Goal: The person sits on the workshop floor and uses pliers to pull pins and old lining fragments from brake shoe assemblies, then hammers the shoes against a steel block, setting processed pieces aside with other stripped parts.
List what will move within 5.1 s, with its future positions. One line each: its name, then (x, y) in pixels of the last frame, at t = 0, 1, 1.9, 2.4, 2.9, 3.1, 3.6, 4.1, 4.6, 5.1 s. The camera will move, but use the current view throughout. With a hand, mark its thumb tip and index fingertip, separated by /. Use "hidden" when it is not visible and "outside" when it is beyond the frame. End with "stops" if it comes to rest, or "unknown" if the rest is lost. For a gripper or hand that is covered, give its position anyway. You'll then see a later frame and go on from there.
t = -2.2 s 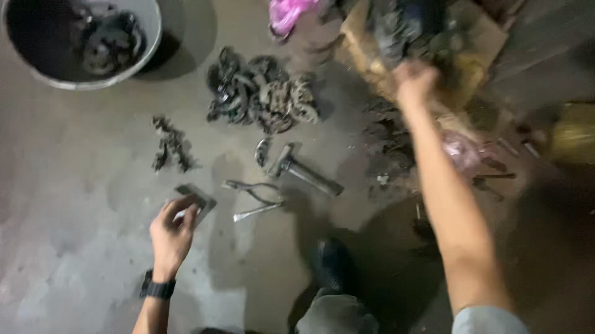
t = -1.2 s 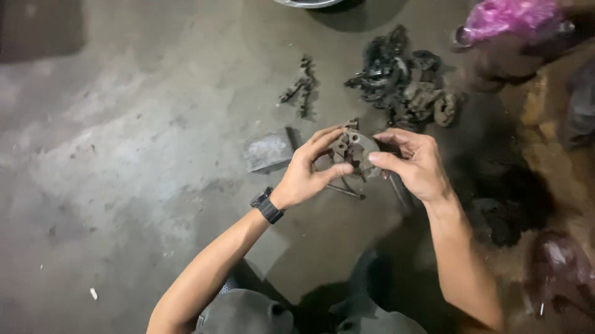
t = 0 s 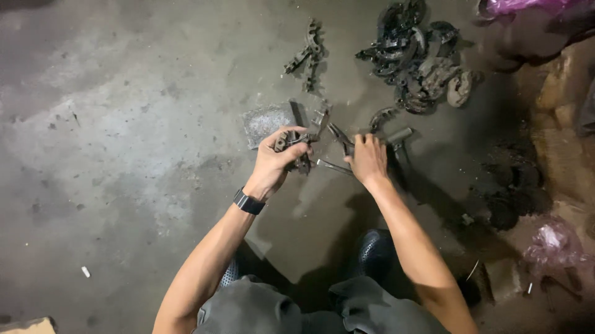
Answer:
metal pliers: (344, 141) (346, 184) (336, 178) (346, 182) (349, 191) (349, 193) (347, 188) (349, 185) (345, 184) (363, 148)
dusty brake shoe assembly: (300, 142) (300, 149) (301, 163) (308, 167) (311, 159) (311, 159) (315, 157) (323, 148) (315, 155) (307, 154)
left hand: (306, 147)/(306, 131) (309, 157)/(308, 140) (311, 169)/(317, 161) (316, 180)/(318, 166) (312, 171)/(313, 154) (314, 171)/(316, 155) (317, 170)/(318, 148) (326, 162)/(320, 148) (317, 158)/(320, 150) (304, 160)/(309, 149)
right hand: (346, 156)/(360, 135) (346, 199)/(330, 185) (337, 196)/(333, 203) (384, 189)/(388, 188) (354, 210)/(341, 206) (354, 213)/(343, 208) (345, 202)/(344, 211) (351, 200)/(360, 200) (339, 199)/(346, 204) (361, 157)/(367, 160)

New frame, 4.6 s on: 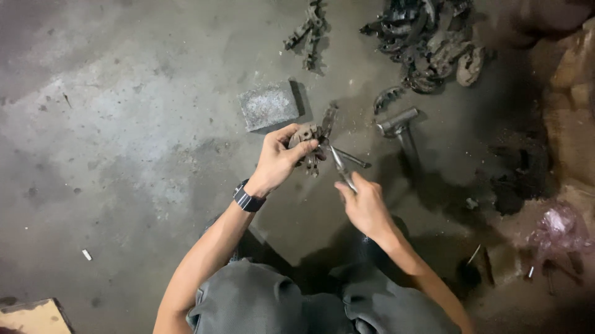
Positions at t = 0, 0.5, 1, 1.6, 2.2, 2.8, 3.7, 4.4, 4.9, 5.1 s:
metal pliers: (343, 170) (364, 132) (363, 137) (360, 149) stops
dusty brake shoe assembly: (312, 139) (303, 139) (314, 143) (323, 126) (308, 131) (313, 128) (305, 135) (307, 145) (304, 138) (302, 140)
curved notched brake shoe: hidden hidden hidden hidden (305, 167) (273, 211) stops
curved gray brake shoe: hidden hidden hidden hidden hidden (328, 130) (343, 133) (345, 139) (345, 145) (338, 149)
left hand: (315, 143)/(318, 134) (301, 145)/(306, 134) (303, 149)/(313, 137) (309, 136)/(302, 118) (289, 126)/(303, 122) (302, 128)/(310, 118) (307, 121)/(316, 117) (315, 152)/(314, 142) (310, 152)/(315, 139) (309, 148)/(315, 133)
right hand: (339, 184)/(346, 190) (362, 141)/(369, 144) (356, 124)/(337, 131) (341, 129)/(347, 114) (327, 179)/(328, 167) (337, 134)/(333, 127) (342, 142)/(342, 129) (340, 145)/(343, 129) (352, 150)/(348, 136) (346, 155)/(343, 139)

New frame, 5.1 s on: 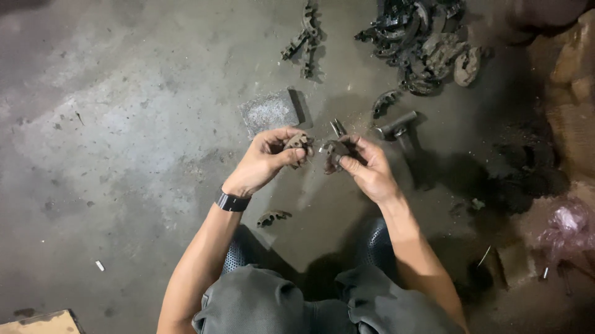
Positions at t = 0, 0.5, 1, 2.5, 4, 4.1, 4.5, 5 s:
dusty brake shoe assembly: (297, 146) (302, 155) (289, 123) hidden hidden hidden hidden hidden
curved notched brake shoe: (273, 217) (273, 217) (273, 217) (280, 205) hidden hidden hidden hidden
curved gray brake shoe: (335, 153) (347, 162) (340, 110) (347, 102) hidden hidden hidden hidden
left hand: (304, 154)/(310, 138) (300, 148)/(306, 145) (287, 128)/(292, 112) (271, 222)/(277, 207) (331, 150)/(337, 138) (330, 153)/(333, 142) (330, 173)/(335, 162) (322, 166)/(325, 156)
right hand: (343, 159)/(339, 143) (355, 160)/(338, 154) (331, 114)/(334, 105) (345, 123)/(352, 117) outside unknown

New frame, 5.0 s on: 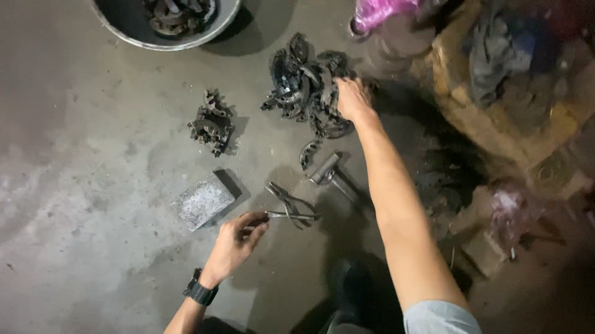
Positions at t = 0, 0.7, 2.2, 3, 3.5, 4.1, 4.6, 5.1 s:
metal pliers: (289, 204) (289, 204) (298, 165) (284, 223) (282, 225) (283, 232) (291, 231) (291, 232)
dirt-caked brake shoe assembly: (337, 95) (283, 174) (228, 227) (218, 251) (220, 254) (232, 251) (232, 248) (230, 257)
left hand: (265, 226)/(266, 214) (287, 189)/(265, 152) (237, 211)/(241, 193) (214, 211)/(242, 205) (220, 213)/(247, 214) (235, 213)/(256, 217) (230, 211)/(256, 211) (233, 218)/(257, 221)
right hand: (347, 94)/(336, 71) (297, 159)/(291, 142) (299, 174)/(299, 173) (305, 234)/(286, 229) (302, 237)/(289, 231) (298, 239)/(296, 253) (306, 242)/(297, 228) (307, 245)/(298, 226)

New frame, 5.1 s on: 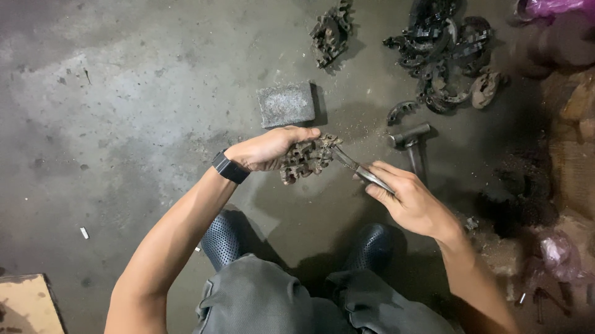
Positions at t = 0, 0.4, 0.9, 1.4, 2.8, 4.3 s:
metal pliers: (361, 171) (353, 167) (346, 173) (359, 174) (373, 187) (360, 173)
dirt-caked brake shoe assembly: (308, 158) (304, 163) (301, 166) (313, 163) (331, 168) (321, 140)
left hand: (314, 129)/(328, 146) (309, 138)/(318, 140) (307, 146)/(313, 151) (315, 145)/(322, 147) (331, 151)/(341, 162) (317, 136)/(323, 123)
right hand: (368, 190)/(365, 170) (367, 184)/(364, 163) (350, 187)/(354, 193) (364, 195)/(353, 198) (383, 207)/(373, 218) (364, 189)/(350, 184)

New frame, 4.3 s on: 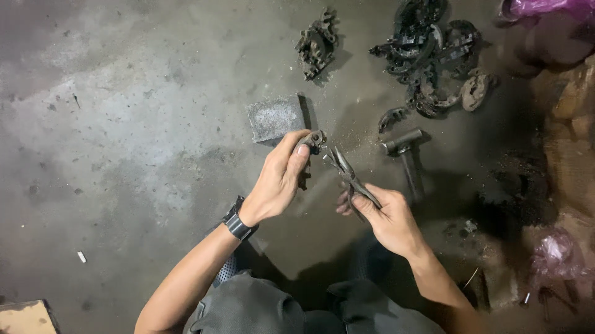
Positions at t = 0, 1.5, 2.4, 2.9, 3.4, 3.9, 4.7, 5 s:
metal pliers: (352, 181) (357, 199) (354, 181) (346, 190) (355, 187) (345, 185) (363, 191) (346, 205)
dirt-caked brake shoe assembly: (311, 151) (318, 172) (308, 150) (311, 152) (314, 159) (315, 160) (325, 178) (322, 183)
left hand: (306, 147)/(312, 133) (318, 164)/(330, 160) (308, 155)/(310, 126) (311, 161)/(313, 128) (305, 157)/(317, 136) (314, 160)/(320, 139) (317, 170)/(332, 161) (317, 172)/(334, 161)
right hand: (357, 197)/(344, 192) (370, 211)/(359, 225) (358, 201)/(345, 195) (361, 209)/(332, 206) (358, 205)/(341, 193) (345, 202)/(338, 205) (374, 203)/(370, 195) (354, 218)/(355, 236)

